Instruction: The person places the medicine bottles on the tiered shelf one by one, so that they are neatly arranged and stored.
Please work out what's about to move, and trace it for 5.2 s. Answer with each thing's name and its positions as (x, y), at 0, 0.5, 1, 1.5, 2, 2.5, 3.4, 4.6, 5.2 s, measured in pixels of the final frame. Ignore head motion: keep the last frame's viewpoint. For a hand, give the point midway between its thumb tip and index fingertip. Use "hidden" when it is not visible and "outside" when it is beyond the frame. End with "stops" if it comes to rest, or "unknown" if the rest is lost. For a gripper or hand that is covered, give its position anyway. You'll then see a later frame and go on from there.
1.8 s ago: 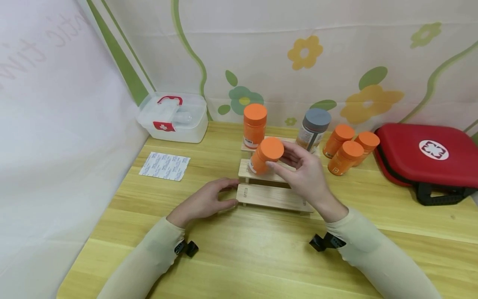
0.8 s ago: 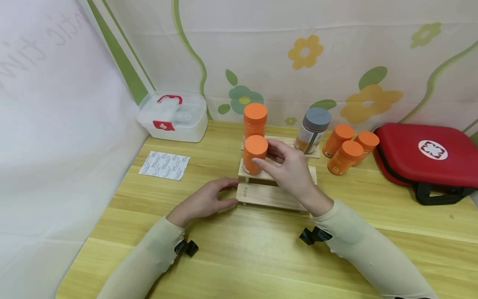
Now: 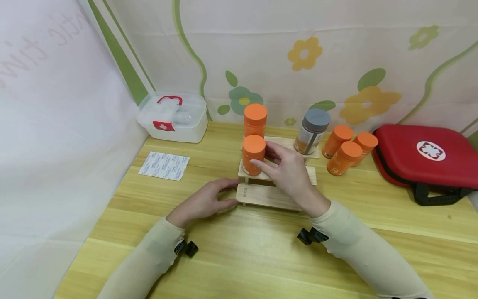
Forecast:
right hand: (255, 153) (259, 156) (279, 159) (304, 162) (329, 169) (350, 169) (363, 160) (349, 154) (347, 155)

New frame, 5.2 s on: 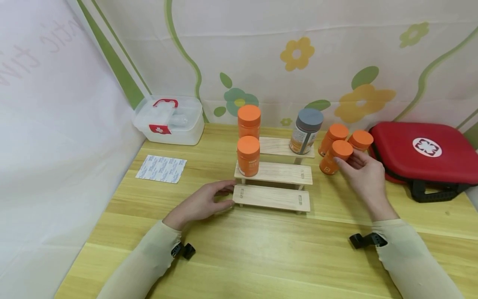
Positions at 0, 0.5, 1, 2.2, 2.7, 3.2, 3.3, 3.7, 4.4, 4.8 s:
orange medicine bottle: (336, 157) (336, 157) (338, 157) (348, 159) (340, 159) (325, 160) (323, 160) (317, 160) (309, 162) (306, 161)
right hand: (342, 153) (344, 153) (347, 154) (362, 158) (353, 159) (337, 159) (335, 159) (328, 160) (317, 161) (313, 158)

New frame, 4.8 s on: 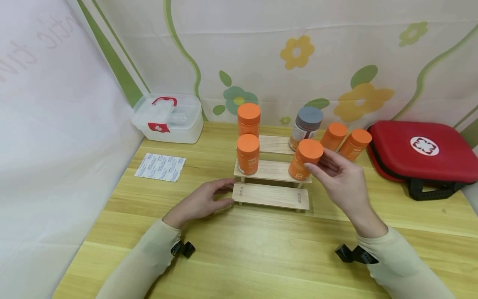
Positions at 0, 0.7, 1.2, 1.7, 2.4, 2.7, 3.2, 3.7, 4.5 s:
right hand: (312, 157) (312, 157) (324, 158) (343, 154) (365, 148) (371, 145) (374, 142) (367, 139) (360, 140)

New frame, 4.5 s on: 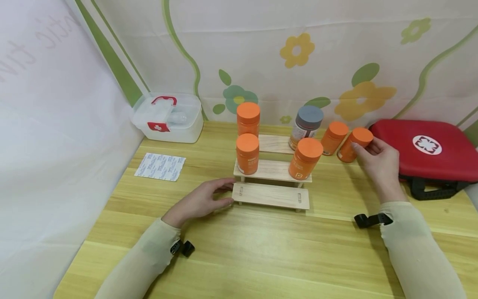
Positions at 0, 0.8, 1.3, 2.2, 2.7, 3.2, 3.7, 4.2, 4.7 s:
orange medicine bottle: (355, 145) (359, 146) (364, 151) (359, 168) (347, 177) (336, 185) (317, 191) (292, 189) (269, 186)
right hand: (361, 139) (367, 142) (373, 148) (370, 168) (358, 179) (347, 188) (325, 193) (299, 191) (274, 186)

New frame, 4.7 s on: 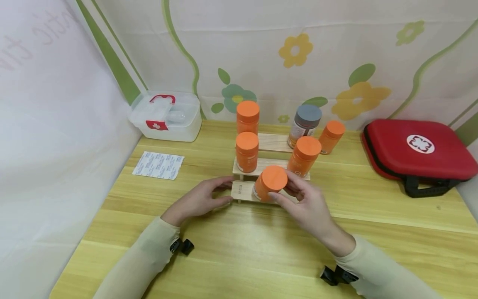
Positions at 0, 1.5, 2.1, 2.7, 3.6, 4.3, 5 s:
orange medicine bottle: (270, 184) (245, 181) stops
right hand: (274, 184) (251, 183) (251, 182) (265, 183) (316, 183) (341, 163) (344, 145)

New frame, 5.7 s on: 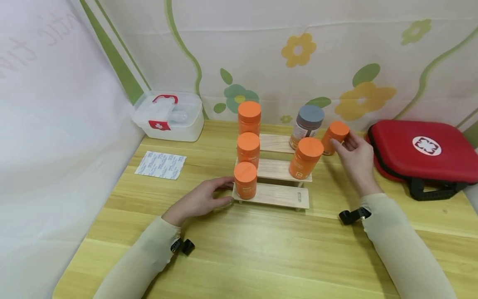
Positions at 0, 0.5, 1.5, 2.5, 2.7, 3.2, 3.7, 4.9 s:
orange medicine bottle: (335, 138) (334, 138) (336, 141) (346, 161) (343, 168) (333, 184) (312, 191) (304, 187)
right hand: (342, 132) (339, 131) (341, 135) (353, 161) (352, 169) (340, 186) (321, 191) (311, 190)

